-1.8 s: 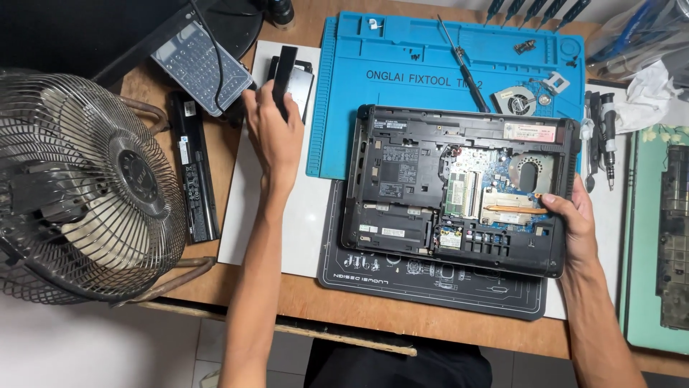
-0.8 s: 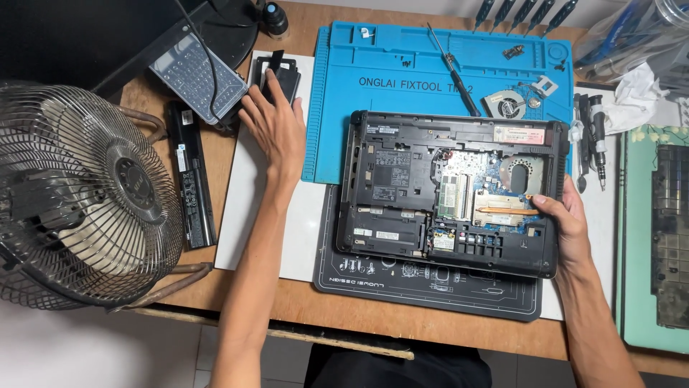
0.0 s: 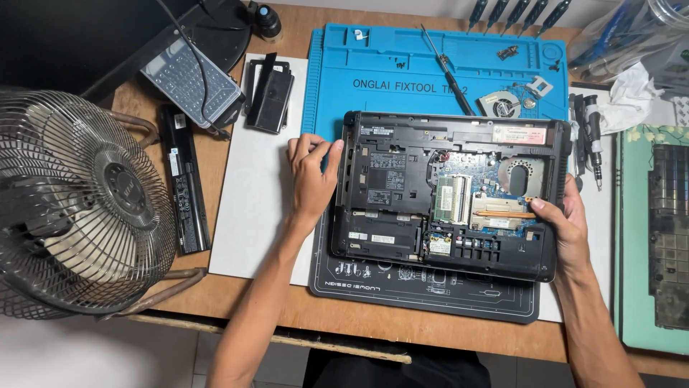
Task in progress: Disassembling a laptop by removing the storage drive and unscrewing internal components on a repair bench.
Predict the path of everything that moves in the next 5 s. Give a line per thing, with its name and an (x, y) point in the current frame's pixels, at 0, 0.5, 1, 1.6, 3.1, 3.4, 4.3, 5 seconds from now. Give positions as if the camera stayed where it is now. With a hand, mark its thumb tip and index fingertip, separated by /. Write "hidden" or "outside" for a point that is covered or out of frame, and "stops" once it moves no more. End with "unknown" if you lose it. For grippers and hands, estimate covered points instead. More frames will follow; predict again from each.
black laptop with exposed internals: (448, 195) (451, 187) (445, 181) (444, 179) (449, 185) (452, 186) (439, 183) (432, 181)
left hand: (340, 144)/(337, 154) (338, 156)/(331, 170) (326, 157)/(330, 169) (323, 154)/(330, 164) (327, 169)/(333, 163) (327, 172)/(330, 164) (324, 161)/(322, 173) (321, 160)/(329, 156)
right hand: (535, 201)/(542, 172) (539, 203)/(555, 165) (540, 205)/(559, 162) (544, 201)/(553, 165) (556, 214)/(552, 190) (558, 218)/(553, 195) (562, 195)/(540, 170) (557, 195)/(543, 171)

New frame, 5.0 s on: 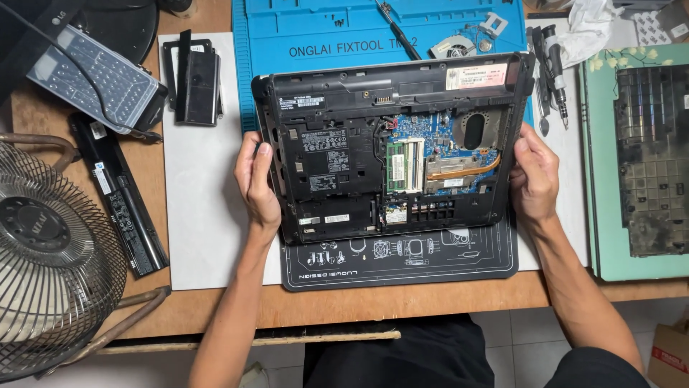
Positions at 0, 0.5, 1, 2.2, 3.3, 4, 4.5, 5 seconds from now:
left hand: (266, 149)/(274, 141) (269, 143)/(277, 150) (269, 142)/(276, 152) (268, 144)/(268, 162) (274, 139)/(273, 119) (271, 140)/(267, 118) (277, 140)/(268, 118) (279, 139)/(269, 116)
right hand: (523, 143)/(506, 120) (517, 143)/(504, 124) (517, 141)/(503, 121) (524, 136)/(502, 114) (499, 144)/(506, 116) (489, 148)/(495, 123) (481, 154)/(494, 138) (479, 154)/(494, 140)

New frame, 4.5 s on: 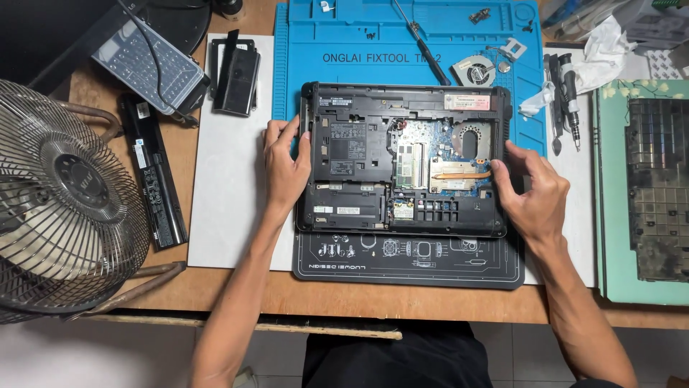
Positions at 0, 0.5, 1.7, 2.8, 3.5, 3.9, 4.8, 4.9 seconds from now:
grey and black precision screwdriver: (570, 97) (570, 97) (570, 97) (580, 78) (493, 109) (429, 164) (423, 221) (420, 221)
left hand: (304, 135)/(297, 114) (306, 134)/(298, 113) (313, 129)/(315, 106) stops
right hand: (495, 164)/(508, 150) (492, 164)/(508, 153) (637, 130)/(631, 118) (574, 91)/(588, 83) (464, 120)/(501, 84) (414, 182)/(460, 145) (418, 229)/(443, 225) (416, 230)/(441, 229)

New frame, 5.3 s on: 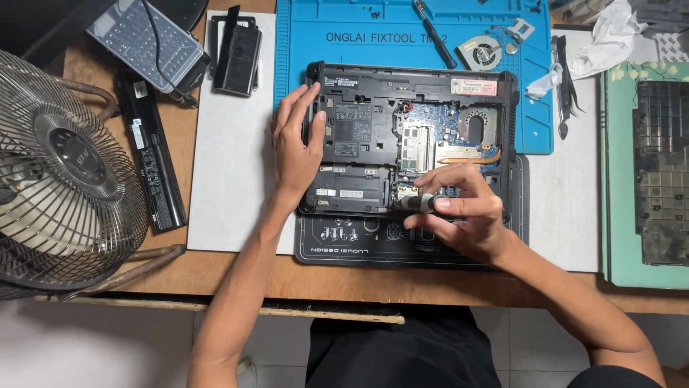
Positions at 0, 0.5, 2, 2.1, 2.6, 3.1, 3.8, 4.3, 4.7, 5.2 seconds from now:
right hand: (413, 215)/(437, 203) (419, 204)/(440, 191) (413, 210)/(428, 200) (413, 202)/(421, 194) (412, 213)/(429, 198) (421, 207)/(435, 197) (418, 210)/(429, 199) (416, 212)/(430, 192) (416, 214)/(434, 202) (413, 213)/(424, 192)

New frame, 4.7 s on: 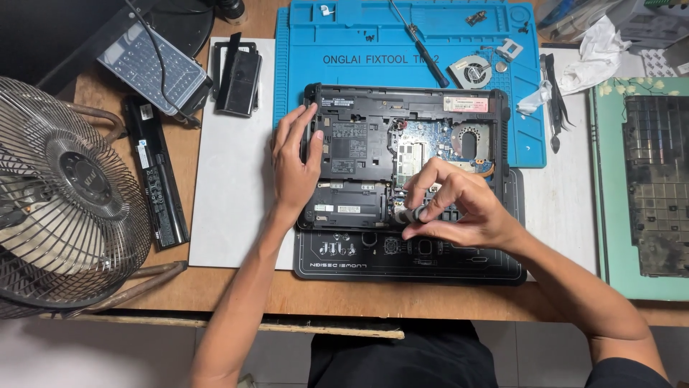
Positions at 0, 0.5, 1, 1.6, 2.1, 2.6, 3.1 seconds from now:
grey and black precision screwdriver: (412, 214) (408, 211) (406, 211) (407, 204) (430, 184) (410, 198) (410, 201)
left hand: (318, 132)/(317, 107) (315, 131)/(317, 108) (316, 131)/(320, 110) (326, 135)/(332, 114) (359, 164)/(368, 160) (380, 194)/(382, 192) (387, 213)/(391, 202)
right hand: (410, 230)/(426, 218) (406, 229)/(416, 208) (410, 224)/(413, 215) (415, 215)/(416, 203) (436, 194)/(446, 176) (417, 208)/(421, 195) (420, 213)/(422, 196)

